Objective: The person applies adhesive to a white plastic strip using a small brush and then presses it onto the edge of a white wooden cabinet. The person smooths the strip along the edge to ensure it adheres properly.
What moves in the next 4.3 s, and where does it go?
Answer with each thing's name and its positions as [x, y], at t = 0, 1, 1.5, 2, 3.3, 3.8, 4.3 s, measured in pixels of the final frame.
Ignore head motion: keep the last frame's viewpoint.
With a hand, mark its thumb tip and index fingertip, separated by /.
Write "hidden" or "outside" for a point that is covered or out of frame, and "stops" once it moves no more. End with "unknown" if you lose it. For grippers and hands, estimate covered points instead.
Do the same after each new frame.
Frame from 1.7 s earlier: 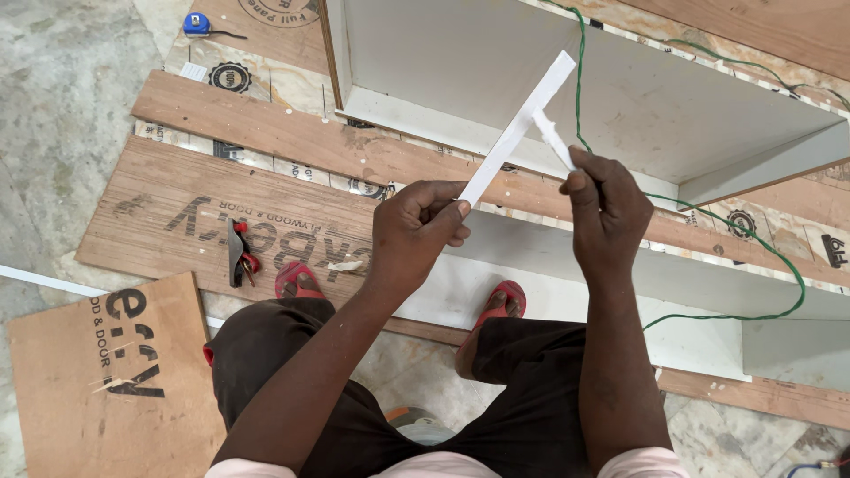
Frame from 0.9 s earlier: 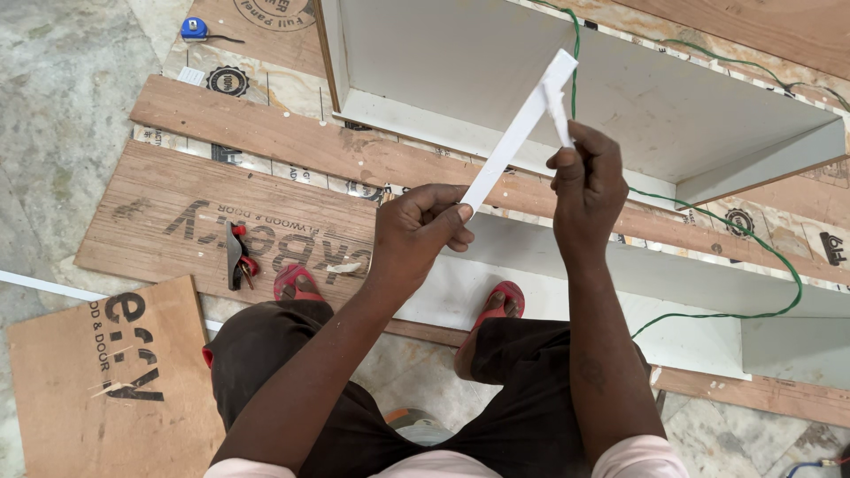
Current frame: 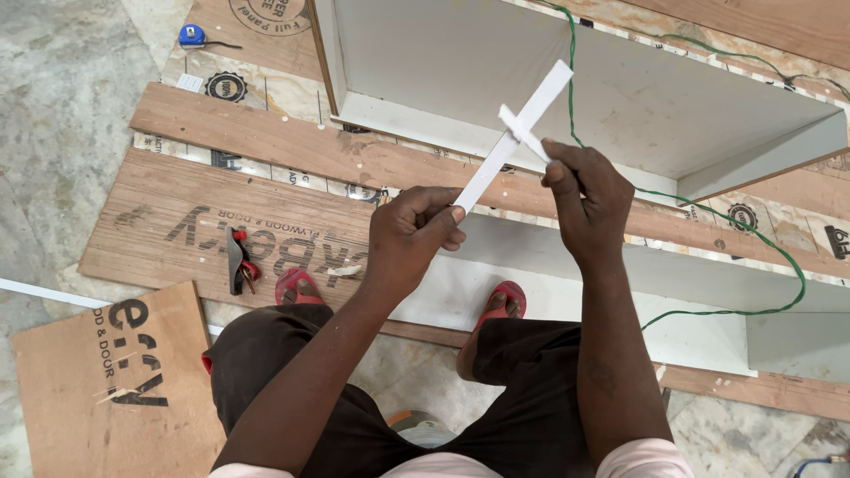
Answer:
white plastic edge strip: [513, 138] [478, 103] [479, 97] [488, 102] [423, 160] [433, 164] [435, 169]
small white glue spreader: [530, 139] [496, 184] [515, 172] [543, 166] [490, 197] [475, 213] [473, 228]
left hand: [457, 211]/[460, 196] [444, 190]/[448, 172] [459, 188]/[458, 185] [483, 192]/[483, 182] [399, 136]/[424, 122] [414, 135]/[441, 132] [418, 137]/[446, 135]
right hand: [549, 165]/[549, 148] [508, 200]/[512, 181] [489, 200]/[481, 200] [505, 196]/[500, 201] [504, 219]/[498, 191] [489, 228]/[485, 205] [488, 242]/[484, 220]

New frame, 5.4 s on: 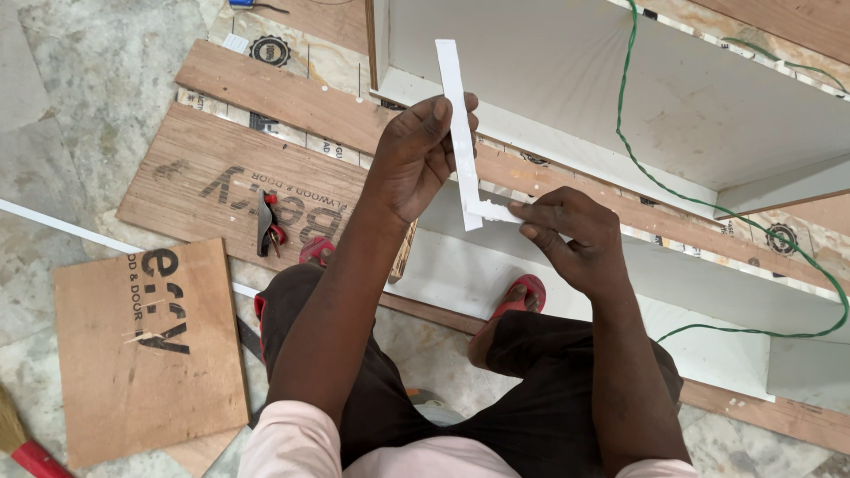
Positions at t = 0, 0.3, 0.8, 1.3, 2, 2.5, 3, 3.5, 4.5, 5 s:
white plastic edge strip: [461, 134] [458, 134] [451, 124] [453, 128] [466, 145] [479, 155] [462, 141] [474, 147] [478, 156] [496, 193]
small white glue spreader: [509, 215] [497, 248] [505, 242] [509, 241] [526, 204] [519, 201] [528, 240] [518, 223] [520, 225] [590, 175]
left hand: [441, 104]/[471, 102] [438, 101]/[466, 100] [429, 93]/[459, 91] [431, 98]/[462, 96] [452, 112]/[477, 111] [462, 127]/[489, 122] [443, 114]/[470, 107] [464, 123]/[482, 119] [468, 131]/[487, 126] [494, 173]/[517, 172]
right hand: [517, 228]/[516, 206] [516, 261]/[510, 238] [524, 256]/[517, 231] [524, 253]/[518, 227] [535, 224]/[537, 198] [542, 222]/[519, 205] [543, 248]/[530, 229] [532, 236]/[532, 212] [531, 242]/[532, 216] [589, 195]/[607, 178]

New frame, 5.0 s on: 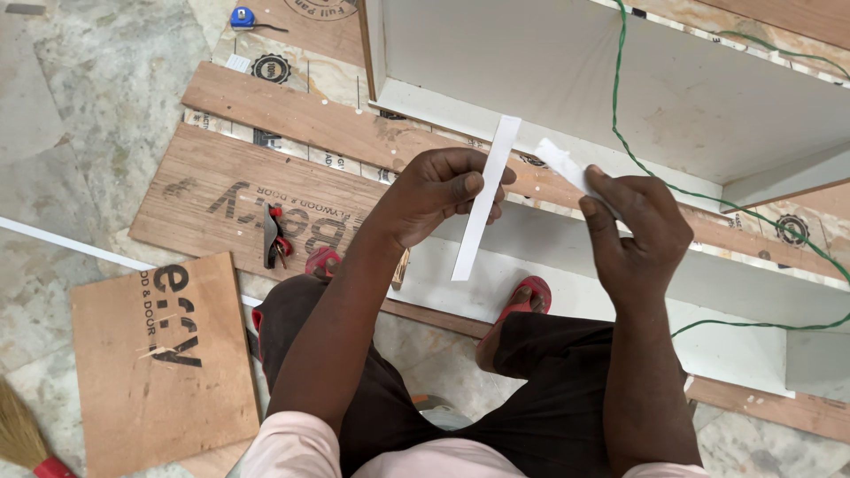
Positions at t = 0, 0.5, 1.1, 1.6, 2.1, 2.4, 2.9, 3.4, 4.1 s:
white plastic edge strip: [485, 198] [491, 212] [496, 218] [497, 216] [498, 217] [494, 211] [513, 223] [518, 212] [553, 219]
small white glue spreader: [578, 177] [560, 174] [610, 155] [568, 167] [574, 154] [569, 172] [574, 167] [582, 170] [618, 160]
left hand: [480, 179]/[506, 176] [495, 194]/[513, 190] [499, 201]/[518, 200] [494, 195]/[518, 196] [496, 195]/[522, 196] [488, 186]/[518, 187] [501, 193]/[525, 192] [502, 182]/[519, 183] [539, 186]/[546, 193]
right hand: [579, 196]/[595, 179] [571, 193]/[581, 175] [607, 178]/[627, 161] [573, 186]/[585, 166] [579, 182]/[592, 161] [577, 194]/[595, 174] [571, 188]/[563, 181] [580, 187]/[575, 183] [604, 180]/[592, 169]

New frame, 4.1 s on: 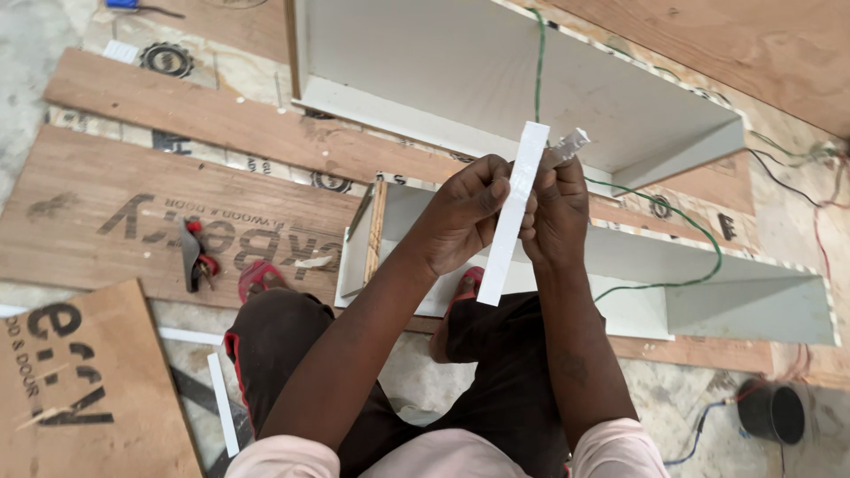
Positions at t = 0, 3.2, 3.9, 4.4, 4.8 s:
white plastic edge strip: [514, 211] [404, 206] [334, 122] [324, 151] [328, 154]
left hand: [500, 180]/[504, 186] [417, 165]/[418, 165] [344, 137]/[319, 124] [336, 161]/[313, 148] [342, 163]/[319, 150]
right hand: [553, 171]/[540, 160] outside [602, 235]/[602, 224] [370, 119]/[367, 108] [357, 125]/[352, 115]

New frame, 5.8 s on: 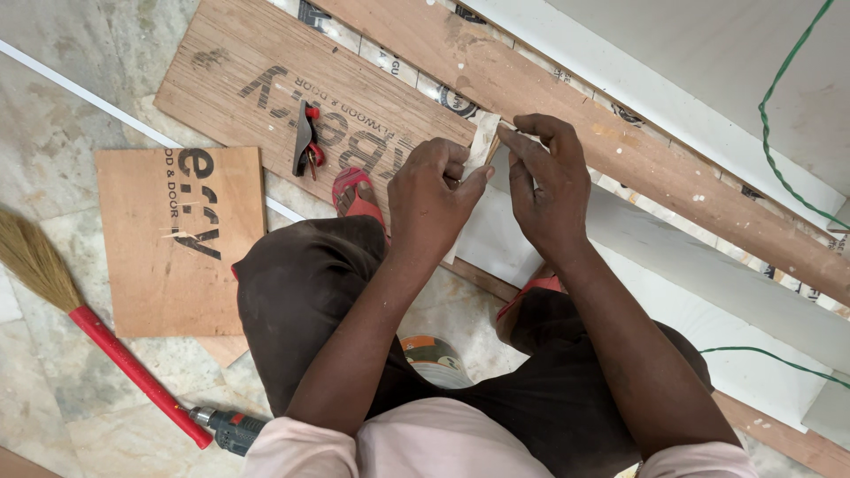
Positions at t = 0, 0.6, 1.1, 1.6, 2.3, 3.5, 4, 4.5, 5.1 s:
white plastic edge strip: [473, 167] [453, 163] [463, 178] [467, 177] [468, 178] [466, 178] [469, 174] [473, 162] [473, 162]
left hand: [486, 173]/[462, 162] [471, 159]/[447, 152] [478, 183]/[455, 170] [481, 186]/[461, 169] [480, 186]/[461, 168] [480, 184]/[462, 171] [479, 182]/[462, 170] [481, 167]/[464, 158] [483, 166]/[465, 155]
right hand: [514, 155]/[502, 131] [522, 174]/[502, 146] [538, 163]/[528, 151] [513, 151]/[514, 134] [504, 154]/[504, 138] [497, 156]/[498, 149] [500, 159]/[496, 146] [486, 147]/[503, 135] [486, 145]/[504, 134]

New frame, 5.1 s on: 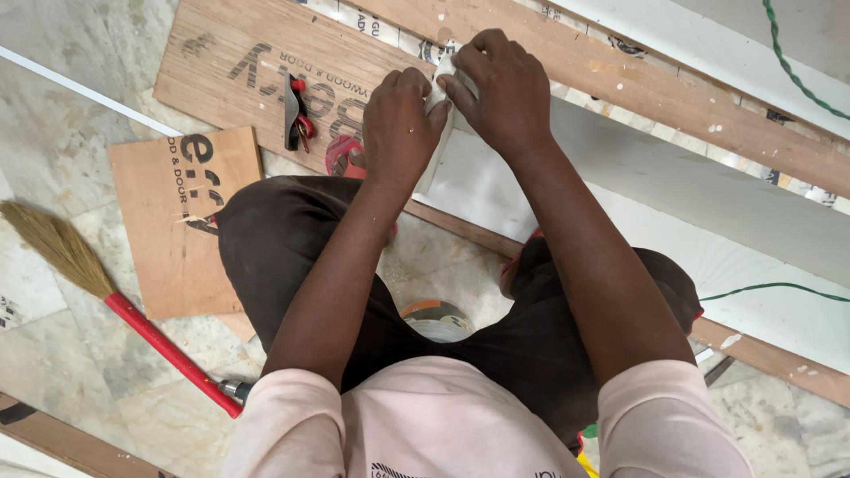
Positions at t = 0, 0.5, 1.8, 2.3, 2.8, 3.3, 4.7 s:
white plastic edge strip: [433, 102] [431, 98] [433, 91] [434, 92] [435, 91] [437, 87] [443, 126]
left hand: [445, 107]/[424, 96] [441, 105]/[422, 91] [444, 103]/[423, 92] [443, 103]/[424, 89] [444, 102]/[424, 91] [447, 99]/[425, 84] [424, 191]/[410, 173]
right hand: [444, 82]/[461, 68] [479, 80]/[451, 52] [462, 60]/[472, 56] [463, 59]/[472, 58] [459, 47]/[473, 47] [437, 60]/[472, 35] [461, 54]/[500, 32]

